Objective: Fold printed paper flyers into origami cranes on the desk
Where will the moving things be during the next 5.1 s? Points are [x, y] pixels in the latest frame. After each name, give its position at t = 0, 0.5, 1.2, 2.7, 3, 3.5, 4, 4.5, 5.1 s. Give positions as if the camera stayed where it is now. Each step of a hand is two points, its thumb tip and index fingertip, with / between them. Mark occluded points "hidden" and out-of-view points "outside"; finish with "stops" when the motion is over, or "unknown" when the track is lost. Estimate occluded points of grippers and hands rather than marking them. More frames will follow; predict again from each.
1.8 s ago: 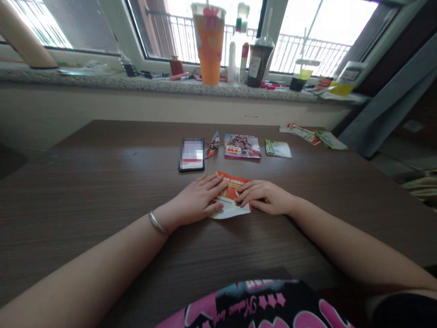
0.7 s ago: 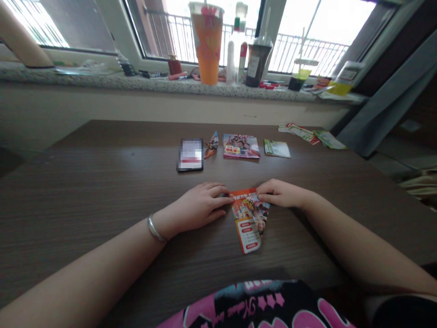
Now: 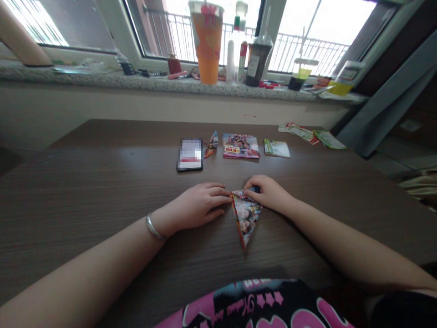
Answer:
colorful printed paper flyer: [246, 214] [245, 214] [241, 214] [238, 219] [238, 219] [243, 225] [232, 210] [234, 196] [234, 195]
left hand: [224, 211]/[236, 201] [223, 206]/[235, 194] [228, 203]/[232, 193] [231, 203]/[223, 197] [231, 205]/[224, 201] [234, 208]/[227, 204] [229, 193]/[229, 194] [226, 189]/[231, 187] [227, 189]/[227, 193]
right hand: [245, 192]/[245, 194] [242, 193]/[243, 194] [241, 193]/[240, 193] [236, 196]/[235, 196] [233, 199]/[233, 197] [235, 203]/[236, 202] [239, 190]/[238, 191] stops

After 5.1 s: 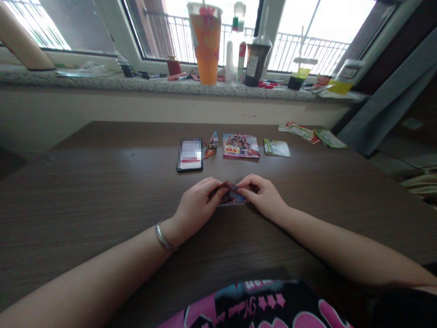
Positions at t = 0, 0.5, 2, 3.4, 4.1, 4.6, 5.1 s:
colorful printed paper flyer: [231, 196] [232, 195] [219, 198] [228, 182] [225, 182] [224, 179] [224, 196]
left hand: [225, 189]/[225, 194] [225, 189]/[227, 191] [218, 179]/[216, 185] [217, 184]/[221, 185] [217, 194]/[225, 187] [223, 197]/[225, 203] [221, 195]/[226, 194]
right hand: [237, 190]/[236, 190] [237, 189]/[238, 191] [237, 190]/[230, 184] [244, 184]/[242, 186] [241, 192]/[239, 194] [245, 196]/[241, 199] [239, 211]/[233, 216]

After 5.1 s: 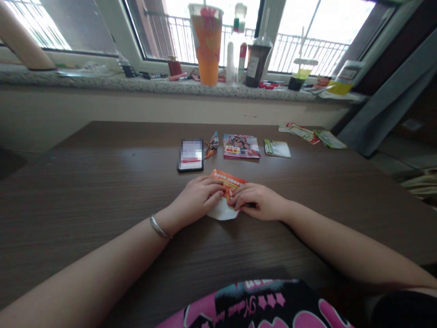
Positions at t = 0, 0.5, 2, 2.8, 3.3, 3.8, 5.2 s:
colorful printed paper flyer: [225, 195] [226, 198] [246, 214] [243, 215] [239, 214] [232, 215] [231, 200]
left hand: [223, 193]/[227, 193] [218, 198]/[220, 185] [224, 217]/[238, 200] [227, 212]/[240, 200] [231, 208]/[236, 199] [229, 205]/[223, 192] [228, 189]/[227, 190]
right hand: [240, 209]/[234, 215] [241, 214]/[238, 216] [246, 190]/[242, 192] [240, 187]/[240, 190] [239, 200]/[239, 194] [233, 200]/[233, 194] [235, 190]/[236, 190]

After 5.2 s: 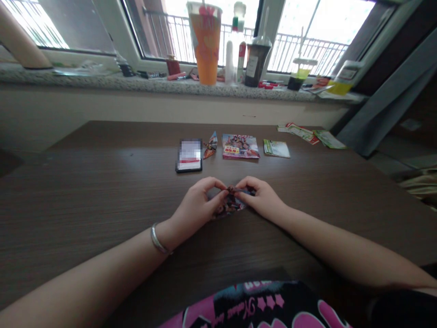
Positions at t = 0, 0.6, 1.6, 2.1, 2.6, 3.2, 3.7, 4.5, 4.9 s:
colorful printed paper flyer: [230, 203] [230, 200] [231, 202] [230, 205] [218, 196] [216, 196] [220, 199] [230, 192] [231, 193]
left hand: [227, 192]/[225, 193] [226, 192]/[226, 192] [224, 193]/[225, 197] [225, 192]/[226, 195] [214, 178]/[211, 182] [212, 177]/[209, 181] [219, 184]/[219, 187] [222, 190]/[225, 183] [222, 189]/[225, 184]
right hand: [234, 193]/[235, 193] [236, 193]/[235, 192] [234, 194]/[234, 196] [233, 195]/[232, 196] [241, 188]/[232, 180] [243, 183]/[238, 180] [237, 188]/[230, 186] [241, 184]/[241, 186] [241, 183]/[243, 185]

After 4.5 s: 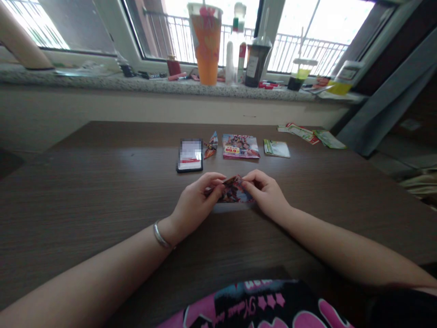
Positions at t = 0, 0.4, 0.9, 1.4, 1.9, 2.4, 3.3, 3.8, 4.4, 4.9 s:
colorful printed paper flyer: [231, 191] [232, 192] [234, 195] [235, 199] [235, 210] [234, 196] [229, 198] [225, 197] stops
left hand: [223, 189]/[226, 182] [222, 188]/[225, 183] [223, 190]/[226, 185] [223, 190]/[227, 187] [222, 195]/[224, 194] [226, 202]/[233, 199] [218, 190]/[220, 183] [217, 187]/[217, 187] stops
right hand: [241, 183]/[241, 185] [241, 182]/[243, 184] [240, 182]/[244, 187] [239, 181]/[242, 188] [234, 191]/[236, 193] [231, 179]/[234, 182] [229, 181]/[229, 183] [224, 184]/[226, 183] stops

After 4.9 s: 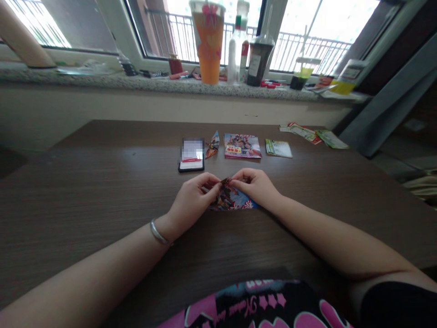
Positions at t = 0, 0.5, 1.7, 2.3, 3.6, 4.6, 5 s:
colorful printed paper flyer: [229, 197] [229, 200] [237, 193] [237, 193] [234, 189] [235, 191] [236, 192]
left hand: [223, 186]/[221, 188] [223, 189]/[222, 190] [231, 210]/[236, 208] [228, 214]/[235, 208] stops
right hand: [229, 183]/[231, 184] [228, 182]/[228, 182] [233, 177]/[235, 180] [233, 178]/[235, 180] [243, 208]/[234, 206] [246, 206]/[246, 207] [256, 207]/[254, 211]

